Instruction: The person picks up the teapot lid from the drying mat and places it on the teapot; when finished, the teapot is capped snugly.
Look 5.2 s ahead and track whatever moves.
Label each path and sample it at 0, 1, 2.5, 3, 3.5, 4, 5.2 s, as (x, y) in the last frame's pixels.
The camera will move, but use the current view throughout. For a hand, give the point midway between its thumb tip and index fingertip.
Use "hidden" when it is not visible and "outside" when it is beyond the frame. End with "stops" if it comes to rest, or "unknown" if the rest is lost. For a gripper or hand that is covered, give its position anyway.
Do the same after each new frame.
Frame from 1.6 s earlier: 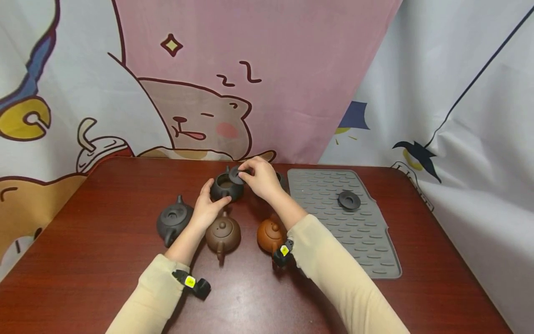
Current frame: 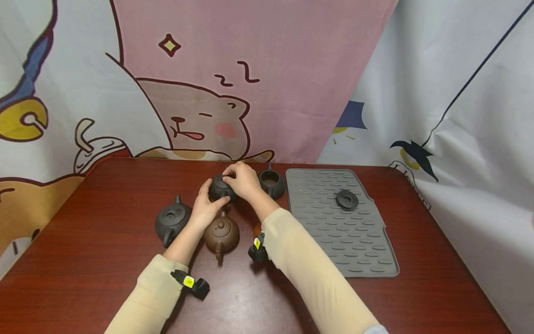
left hand: (223, 187) (224, 188) (234, 176) (261, 176) (275, 178) (274, 179) (271, 187)
right hand: (228, 177) (232, 172) (310, 184) (339, 191) (357, 194) (360, 192) (355, 197)

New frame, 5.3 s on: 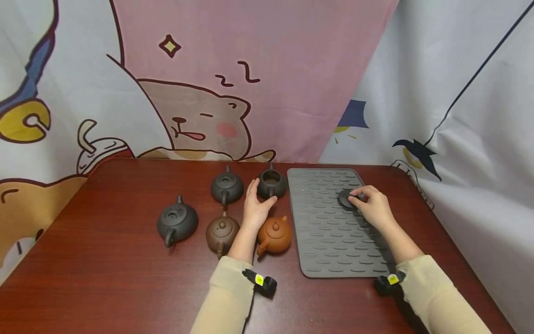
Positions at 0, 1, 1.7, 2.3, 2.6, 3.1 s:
dark gray round teapot lid: (349, 199) (326, 181) (297, 173) (278, 173) (273, 173) (270, 176)
right hand: (357, 197) (333, 180) (303, 170) (284, 169) (279, 170) (276, 173)

